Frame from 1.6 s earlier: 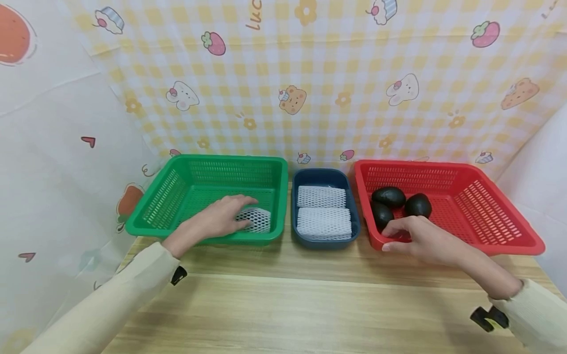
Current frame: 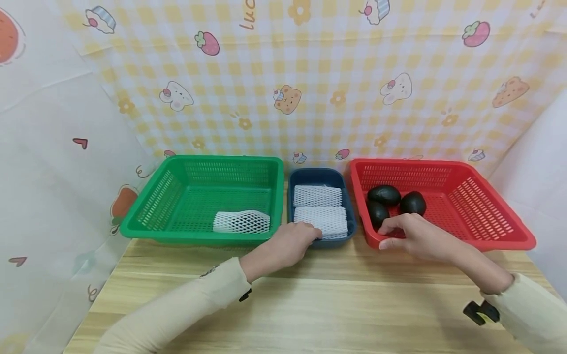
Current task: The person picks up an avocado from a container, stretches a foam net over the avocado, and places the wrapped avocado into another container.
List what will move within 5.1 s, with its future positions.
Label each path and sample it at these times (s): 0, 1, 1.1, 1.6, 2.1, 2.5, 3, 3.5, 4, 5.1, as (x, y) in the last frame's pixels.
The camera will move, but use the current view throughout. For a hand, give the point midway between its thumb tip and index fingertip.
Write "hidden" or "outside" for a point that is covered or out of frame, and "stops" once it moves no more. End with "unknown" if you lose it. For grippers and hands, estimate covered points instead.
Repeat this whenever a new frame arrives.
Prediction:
right hand: (375, 248) (402, 230) (405, 227) (413, 217) (392, 207) (378, 207) (372, 214) (376, 215) (384, 212) (384, 212)

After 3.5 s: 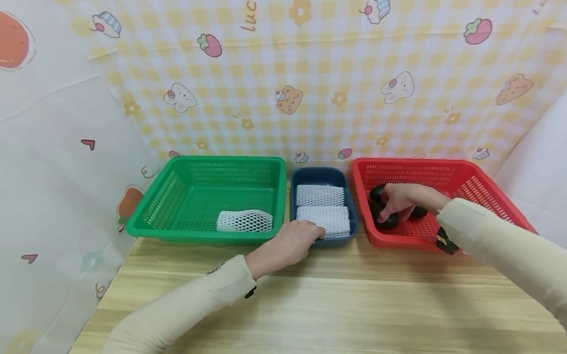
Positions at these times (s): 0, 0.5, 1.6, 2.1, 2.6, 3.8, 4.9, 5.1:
dark avocado: (384, 215) (389, 212) (385, 205) (373, 213) (359, 234) (344, 271) stops
left hand: (315, 241) (315, 241) (315, 241) (314, 241) (314, 241) (315, 243) (321, 222) (321, 221)
right hand: (378, 214) (386, 211) (386, 211) (372, 221) (356, 238) (344, 275) stops

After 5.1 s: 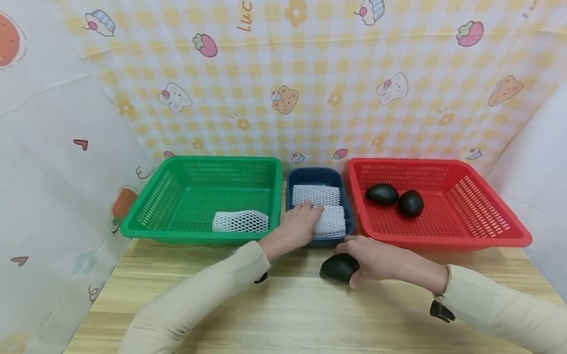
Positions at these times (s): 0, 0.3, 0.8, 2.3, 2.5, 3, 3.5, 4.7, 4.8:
white foam net sleeve: (322, 218) (322, 219) (323, 212) (315, 203) (318, 203) (319, 204) (316, 209) (307, 210) (307, 210)
left hand: (317, 221) (314, 223) (314, 218) (303, 210) (306, 213) (307, 214) (304, 214) (279, 198) (279, 198)
right hand: (340, 273) (339, 273) (340, 272) (336, 214) (332, 207) (329, 208) (331, 209) (331, 224) (330, 226)

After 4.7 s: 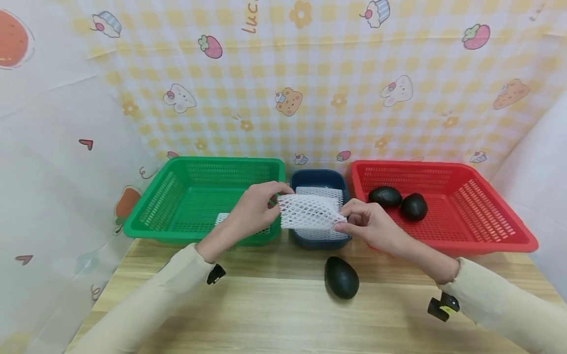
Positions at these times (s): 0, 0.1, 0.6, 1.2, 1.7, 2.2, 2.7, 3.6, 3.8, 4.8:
dark avocado: (341, 278) (341, 278) (341, 278) (341, 278) (341, 278) (341, 278) (341, 278) (338, 280) (338, 281) (354, 254)
white foam net sleeve: (311, 212) (310, 213) (312, 216) (306, 217) (305, 232) (315, 221) (311, 211) (311, 216) stops
left hand: (282, 199) (282, 200) (285, 201) (274, 190) (279, 192) (282, 202) (281, 194) (282, 199) stops
right hand: (334, 227) (334, 228) (334, 231) (335, 243) (331, 276) (343, 231) (335, 261) (336, 286) (336, 287) (350, 262)

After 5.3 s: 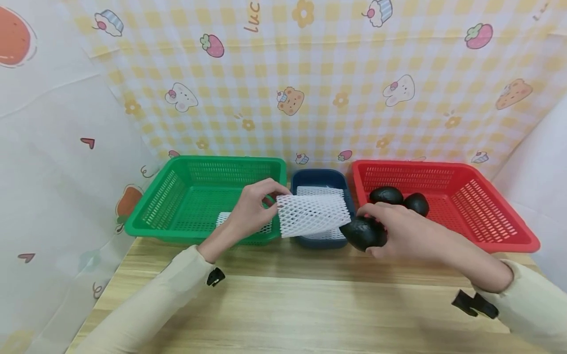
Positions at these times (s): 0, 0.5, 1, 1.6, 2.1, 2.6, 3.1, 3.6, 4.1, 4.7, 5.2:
dark avocado: (363, 233) (377, 211) (371, 211) (355, 213) (353, 216) (350, 216) (341, 221) (338, 217) (334, 213) (329, 212) (325, 213)
left hand: (282, 200) (283, 199) (283, 199) (286, 201) (288, 203) (314, 213) (325, 220) (322, 216) stops
right hand: (359, 238) (374, 218) (369, 218) (352, 217) (350, 221) (346, 219) (341, 223) (346, 218) (346, 215) (343, 214) (342, 216)

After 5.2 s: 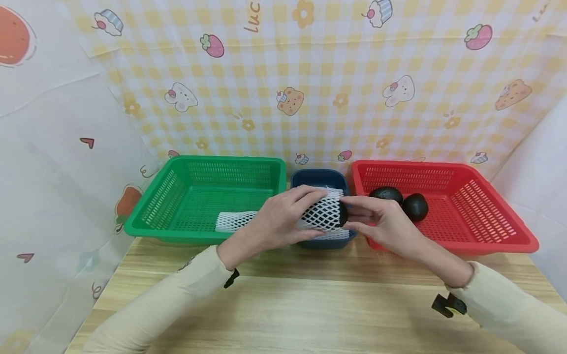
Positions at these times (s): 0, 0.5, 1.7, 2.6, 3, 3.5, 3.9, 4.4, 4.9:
dark avocado: (325, 213) (324, 215) (320, 217) (319, 219) (319, 213) (314, 217) (311, 217) (296, 210) (278, 208)
white foam net sleeve: (318, 212) (319, 214) (319, 216) (319, 219) (320, 213) (316, 217) (313, 217) (299, 210) (281, 208)
left hand: (322, 216) (323, 217) (327, 221) (327, 225) (319, 217) (312, 219) (311, 219) (297, 213) (279, 209)
right hand: (342, 217) (341, 219) (331, 222) (318, 216) (322, 215) (319, 219) (320, 224) (348, 231) (367, 237)

